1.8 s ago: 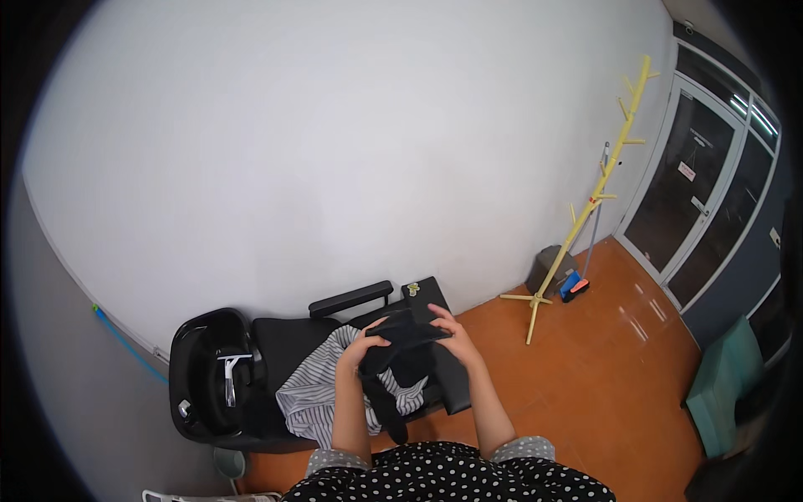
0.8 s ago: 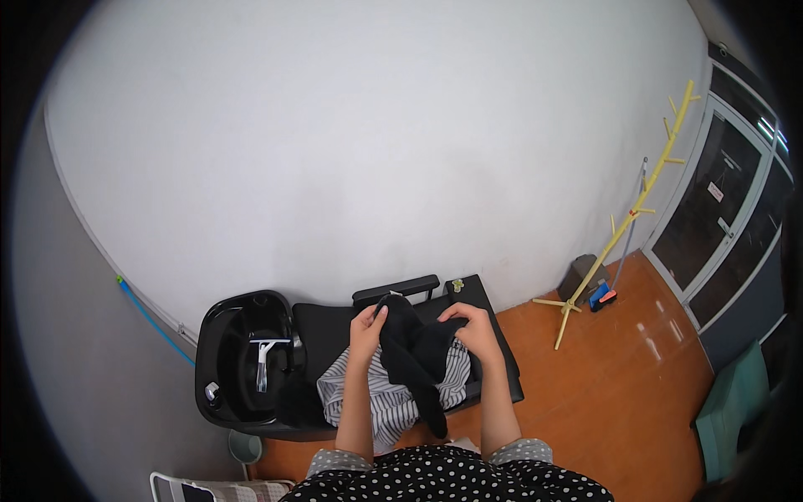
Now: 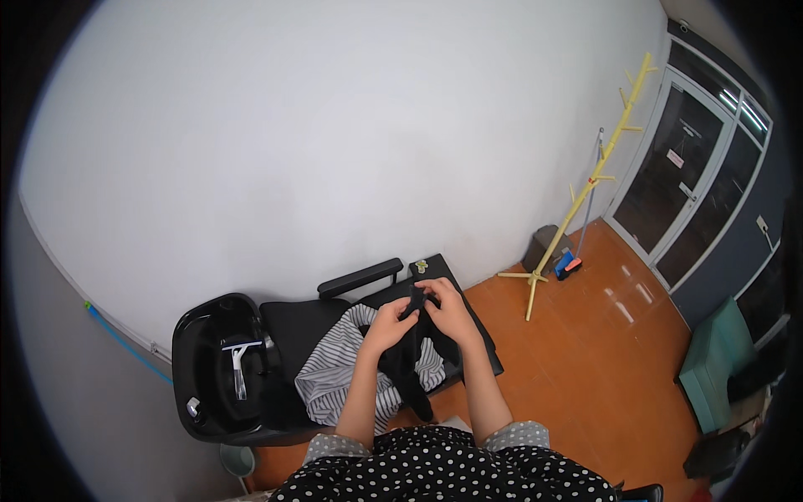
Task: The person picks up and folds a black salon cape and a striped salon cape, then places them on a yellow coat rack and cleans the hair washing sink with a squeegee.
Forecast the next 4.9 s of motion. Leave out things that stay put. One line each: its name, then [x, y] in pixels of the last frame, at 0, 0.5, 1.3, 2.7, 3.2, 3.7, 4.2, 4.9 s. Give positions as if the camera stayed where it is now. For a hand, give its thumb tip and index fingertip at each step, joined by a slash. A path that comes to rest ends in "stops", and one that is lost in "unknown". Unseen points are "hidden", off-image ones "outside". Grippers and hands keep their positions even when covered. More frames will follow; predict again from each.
black cloth: [412, 336] [449, 346] [470, 295] [507, 269] [489, 272] [477, 290] [526, 268] [621, 267]
left hand: [418, 312]/[421, 303] [446, 329]/[444, 326] [415, 316]/[417, 302] [483, 295]/[485, 257] [431, 253]/[431, 249] [415, 248]/[422, 254] [525, 276]/[521, 264] [609, 274]/[600, 246]
right hand: [428, 303]/[422, 287] [462, 329]/[466, 323] [492, 258]/[497, 254] [528, 220]/[529, 215] [559, 230]/[561, 229] [555, 260]/[551, 263] [539, 268]/[538, 263] [651, 244]/[644, 238]

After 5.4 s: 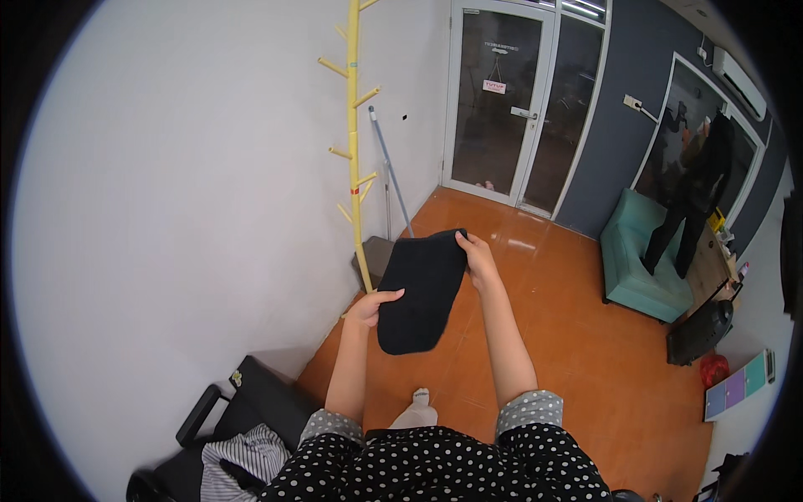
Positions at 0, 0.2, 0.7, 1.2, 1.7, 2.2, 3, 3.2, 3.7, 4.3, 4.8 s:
black cloth: [419, 291] [429, 261] [436, 211] [413, 173] [373, 182] [371, 206] [375, 193] stops
left hand: [400, 292]/[410, 287] [408, 242]/[420, 240] [415, 200]/[426, 196] [395, 170]/[398, 175] [360, 198]/[359, 205] [360, 218]/[358, 228] [373, 243]/[366, 246] [385, 306]/[375, 309] [477, 440]/[469, 446] outside [299, 499]/[298, 499]
right hand: [458, 232]/[449, 236] [466, 219]/[448, 225] [464, 184]/[446, 188] [418, 157]/[409, 162] [363, 167]/[358, 176] [360, 196]/[361, 206] [380, 213]/[372, 211] [374, 246]/[363, 245] [410, 373]/[395, 378] [316, 435]/[305, 435] [266, 448]/[261, 447]

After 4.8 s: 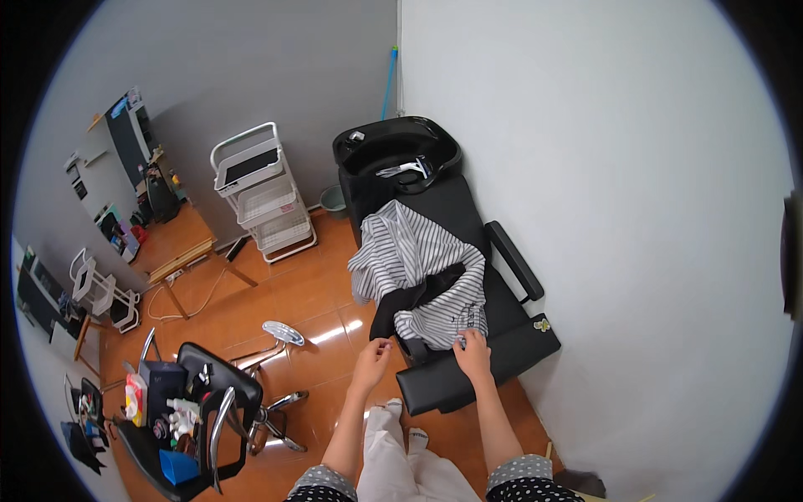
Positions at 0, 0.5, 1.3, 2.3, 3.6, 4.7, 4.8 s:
black cloth with white tag: [414, 296] [421, 293] [412, 291] [386, 340] [369, 336] [321, 354] [319, 355]
left hand: [389, 347]/[390, 344] [417, 312]/[410, 303] [382, 301]/[379, 297] [366, 317]/[360, 289] [287, 278]/[298, 279] [335, 311]/[329, 294] [335, 306]/[322, 295]
right hand: [456, 343]/[460, 336] [437, 306]/[441, 301] [449, 278]/[453, 276] [396, 308]/[391, 289] [346, 343]/[338, 322] [333, 287]/[338, 277] [324, 295]/[338, 269]

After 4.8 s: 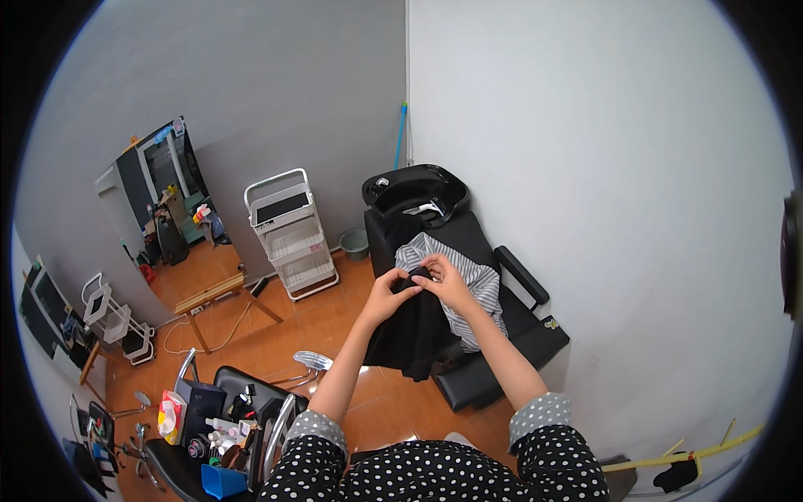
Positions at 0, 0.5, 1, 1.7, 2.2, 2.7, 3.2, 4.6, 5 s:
black cloth with white tag: [408, 329] [391, 299] [421, 304] [414, 315] [410, 301] [420, 311] [432, 309] [487, 304] [494, 311]
left hand: [420, 290]/[409, 283] [381, 260]/[368, 261] [377, 283]/[362, 258] [426, 274]/[430, 269] [374, 261]/[378, 257] [383, 274]/[385, 274] [387, 284]/[383, 285] [436, 257]/[430, 266] [438, 265]/[442, 269]
right hand: [416, 279]/[421, 263] [432, 320]/[433, 311] [451, 277]/[452, 267] [442, 326]/[442, 311] [471, 298]/[465, 293] [488, 304]/[486, 296] [501, 300]/[498, 294] [549, 289]/[549, 284] [561, 290]/[564, 291]

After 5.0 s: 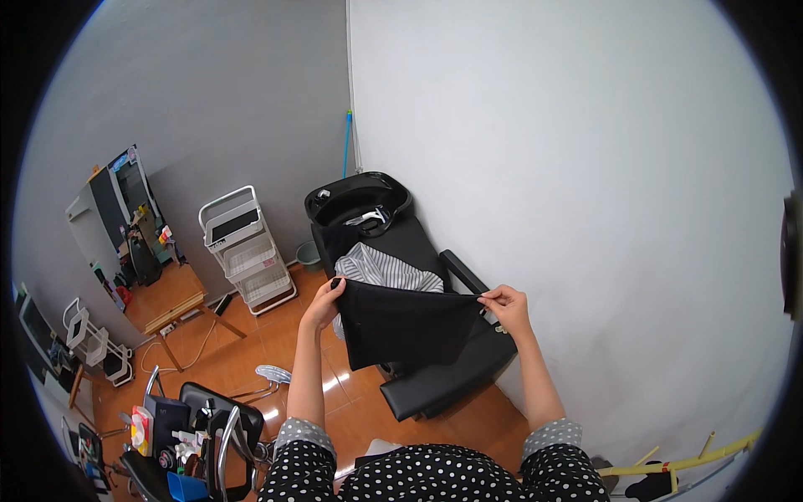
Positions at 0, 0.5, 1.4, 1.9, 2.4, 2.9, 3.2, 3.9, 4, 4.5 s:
black cloth with white tag: [404, 324] [417, 324] [431, 326] [438, 382] [476, 500] outside outside hidden hidden [664, 480]
left hand: [342, 280]/[350, 282] [356, 294]/[362, 295] [421, 319]/[423, 307] [425, 362]/[423, 336] [433, 451]/[464, 426] [535, 501]/[540, 500] outside [636, 490]/[634, 488] [655, 464]/[651, 463] [641, 430]/[635, 431]
right hand: [482, 298]/[486, 299] [501, 293]/[504, 289] [442, 317]/[442, 314] [463, 352]/[455, 338] [555, 451]/[529, 433] [605, 498]/[587, 488] outside unknown

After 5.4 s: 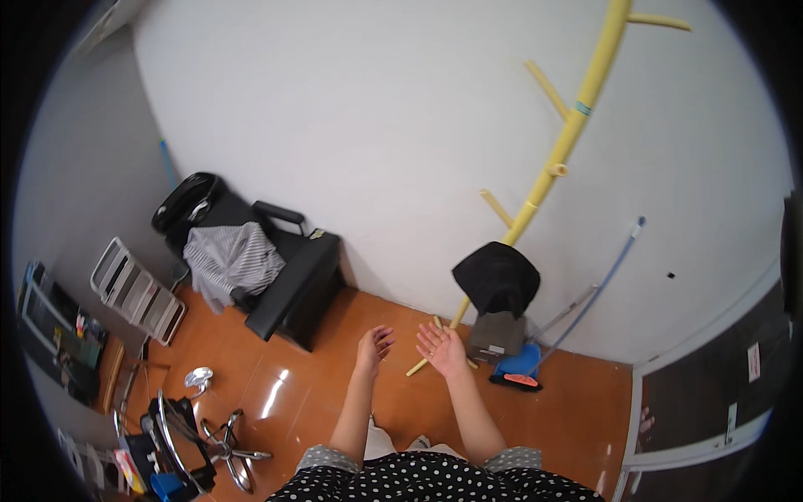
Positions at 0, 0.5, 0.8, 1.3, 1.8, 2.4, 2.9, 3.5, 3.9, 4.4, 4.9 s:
striped salon cape: [232, 261] [232, 261] [232, 261] [232, 261] [232, 261] [233, 267] [227, 267] [196, 264] [179, 272] [184, 306] [195, 309]
left hand: [374, 328]/[384, 325] [227, 328]/[238, 323] [186, 341]/[194, 336] [184, 318]/[191, 315] [201, 275]/[205, 275] [211, 271]/[204, 270] [210, 273]/[201, 258] [154, 269]/[152, 261] [106, 270]/[103, 269] [164, 282]/[164, 270] [221, 354]/[220, 354]
right hand: [447, 326]/[430, 324] [297, 294]/[287, 295] [241, 294]/[235, 297] [226, 272]/[222, 277] [226, 246]/[226, 252] [219, 259]/[219, 248] [220, 262]/[218, 262] [225, 226]/[217, 220] [248, 211]/[252, 207] [177, 280]/[175, 266] [164, 284]/[152, 279]

